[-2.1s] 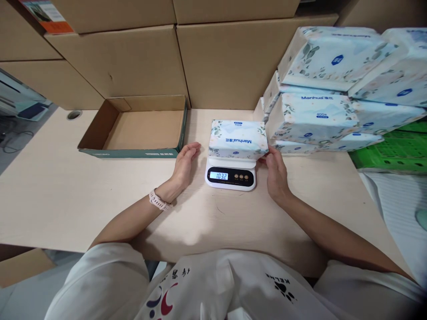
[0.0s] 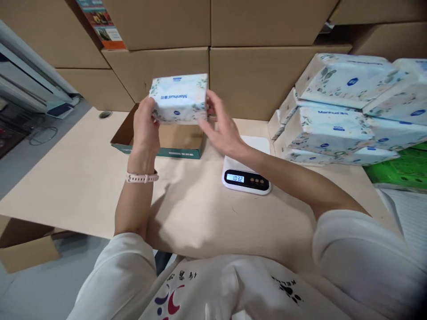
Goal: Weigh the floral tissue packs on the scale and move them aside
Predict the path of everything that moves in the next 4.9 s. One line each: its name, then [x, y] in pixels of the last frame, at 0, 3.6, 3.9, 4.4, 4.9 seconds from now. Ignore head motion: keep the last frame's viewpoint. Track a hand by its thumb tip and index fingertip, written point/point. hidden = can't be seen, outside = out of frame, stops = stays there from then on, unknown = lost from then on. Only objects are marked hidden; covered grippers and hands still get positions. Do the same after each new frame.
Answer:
floral tissue pack: [179, 99] [148, 117] stops
floral tissue pack: [347, 80] [352, 80] [408, 42] [254, 145] [254, 143]
left hand: [157, 97]/[162, 98] [323, 64]/[316, 67] [317, 52]/[316, 45] [230, 147]/[226, 140] [225, 148]/[221, 143]
right hand: [197, 119]/[200, 91] [367, 106]/[383, 90] [410, 94]/outside [268, 160]/[280, 155] [279, 160]/[282, 152]

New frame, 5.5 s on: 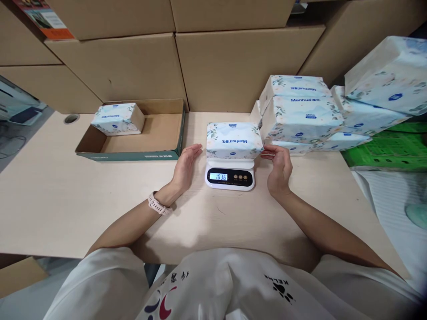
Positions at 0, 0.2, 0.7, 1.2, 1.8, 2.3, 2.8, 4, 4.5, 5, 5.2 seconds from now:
floral tissue pack: [234, 140] [234, 140] [234, 140] [234, 140] [234, 140] [234, 140] [218, 126] [105, 137] stops
floral tissue pack: [302, 119] [302, 119] [302, 119] [302, 119] [302, 119] [302, 119] [302, 119] [302, 119] [302, 119] [294, 118] [262, 120]
left hand: [192, 149]/[198, 146] [192, 148]/[198, 147] [192, 148]/[198, 147] [192, 148]/[198, 147] [193, 148]/[198, 147] [195, 148]/[199, 147] [197, 138]/[198, 125] unknown
right hand: [280, 151]/[264, 148] [279, 151]/[263, 148] [281, 151]/[262, 149] [280, 151]/[262, 150] [278, 151]/[261, 150] [275, 150]/[262, 147] [233, 150]/[245, 121] [102, 146]/[115, 141] [331, 148]/[337, 131] [321, 127]/[306, 129] [282, 150]/[279, 129]

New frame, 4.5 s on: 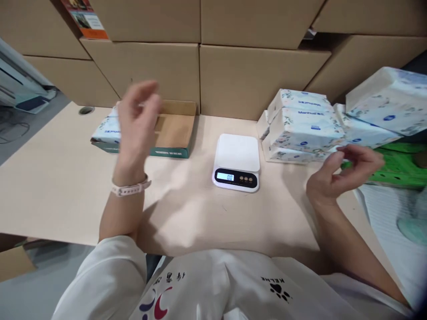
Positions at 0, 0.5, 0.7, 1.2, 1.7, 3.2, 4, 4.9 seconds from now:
floral tissue pack: [306, 129] [299, 127] [272, 126] [245, 142] stops
left hand: [158, 97]/[160, 85] [283, 106]/[280, 95] [261, 120]/[261, 106] [233, 139]/[237, 136] [205, 144]/[209, 146] [207, 145]/[210, 146] [208, 145]/[210, 146] [212, 144]/[214, 143]
right hand: [334, 155]/[341, 141] [325, 137]/[310, 139] [290, 154]/[287, 136] [265, 160]/[263, 143] [279, 160]/[271, 148] [279, 158]/[269, 152] stops

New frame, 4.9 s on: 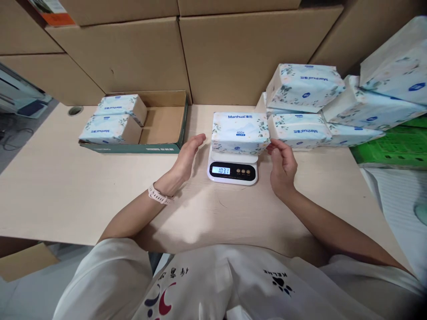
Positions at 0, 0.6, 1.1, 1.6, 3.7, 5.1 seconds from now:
floral tissue pack: [240, 133] [191, 89] [155, 113] [161, 102] stops
floral tissue pack: [300, 131] [300, 131] [300, 131] [300, 131] [239, 130] [240, 131]
left hand: [203, 138]/[206, 136] [161, 91]/[164, 84] [139, 97]/[145, 98] [137, 91]/[127, 76] [219, 133]/[223, 119] [204, 130]/[209, 133]
right hand: [273, 148]/[269, 140] [210, 126]/[218, 88] [160, 123]/[163, 103] [174, 119]/[173, 107] [267, 137]/[259, 124] [284, 141]/[265, 137]

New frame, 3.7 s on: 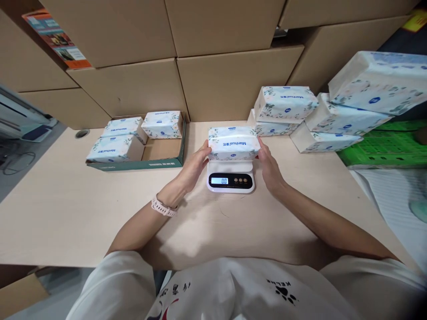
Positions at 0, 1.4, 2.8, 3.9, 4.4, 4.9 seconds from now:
floral tissue pack: [234, 143] [234, 143] [145, 126] [162, 144] [158, 144] [158, 144]
floral tissue pack: [286, 104] [286, 104] [286, 104] [286, 104] [280, 105] [264, 113]
left hand: [215, 147]/[219, 134] [203, 145]/[207, 147] [128, 121]/[132, 126] [170, 143]/[166, 128] [247, 88]/[259, 102] [240, 106]/[249, 106]
right hand: [259, 148]/[251, 136] [275, 151]/[258, 147] [157, 121]/[162, 105] [276, 134]/[282, 118] [303, 115]/[311, 100] unknown

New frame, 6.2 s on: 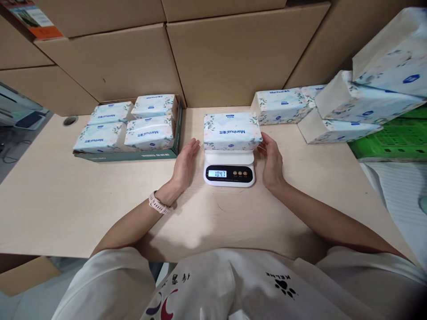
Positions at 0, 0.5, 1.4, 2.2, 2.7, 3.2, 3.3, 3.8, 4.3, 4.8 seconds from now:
floral tissue pack: [232, 132] [232, 132] [232, 132] [215, 110] [86, 95] [95, 102] stops
floral tissue pack: [280, 107] [280, 107] [280, 107] [280, 107] [280, 107] [280, 107] [280, 107] [262, 108] [250, 102] [229, 133]
left hand: [191, 143]/[197, 138] [190, 145]/[194, 142] [191, 145]/[195, 142] [188, 109]/[187, 95] [48, 90]/[41, 76] [49, 69]/[10, 34] [81, 61]/[83, 34] unknown
right hand: [272, 140]/[257, 132] [274, 140]/[258, 136] [274, 140]/[258, 137] [229, 124]/[225, 117] unknown

